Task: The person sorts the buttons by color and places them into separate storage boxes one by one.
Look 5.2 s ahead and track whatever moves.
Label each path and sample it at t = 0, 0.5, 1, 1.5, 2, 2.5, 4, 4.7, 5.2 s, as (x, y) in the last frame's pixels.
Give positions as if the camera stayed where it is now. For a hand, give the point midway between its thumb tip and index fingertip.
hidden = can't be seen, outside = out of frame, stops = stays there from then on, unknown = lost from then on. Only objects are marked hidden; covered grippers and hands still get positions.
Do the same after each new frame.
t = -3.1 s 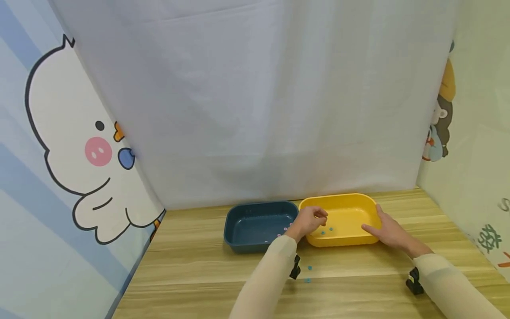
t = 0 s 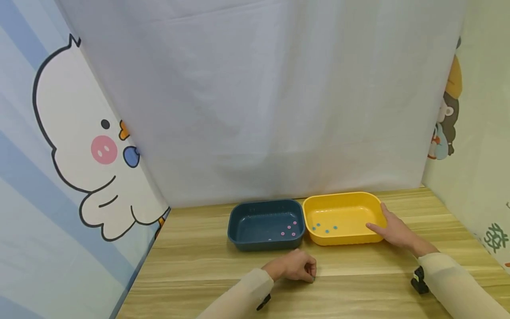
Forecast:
left hand: (306, 272) (308, 268) (314, 264) (319, 255) (320, 240) (321, 229) (328, 212) (323, 211) (320, 209)

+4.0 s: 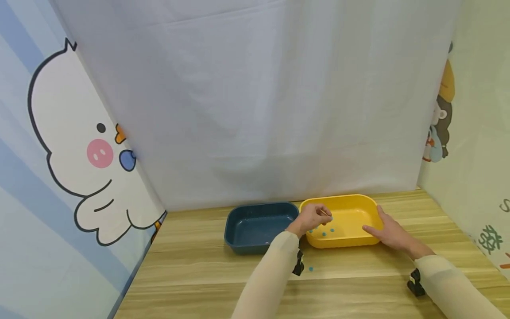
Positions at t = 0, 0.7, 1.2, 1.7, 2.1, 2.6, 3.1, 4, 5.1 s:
left hand: (325, 215) (320, 213) (317, 212) (315, 222) (313, 242) (309, 257) (306, 261) (306, 263) (306, 266)

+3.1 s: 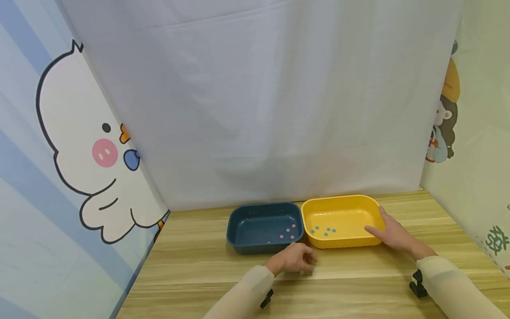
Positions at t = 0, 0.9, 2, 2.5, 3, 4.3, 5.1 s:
left hand: (308, 261) (308, 263) (308, 266) (312, 262) (316, 252) (317, 223) (317, 220)

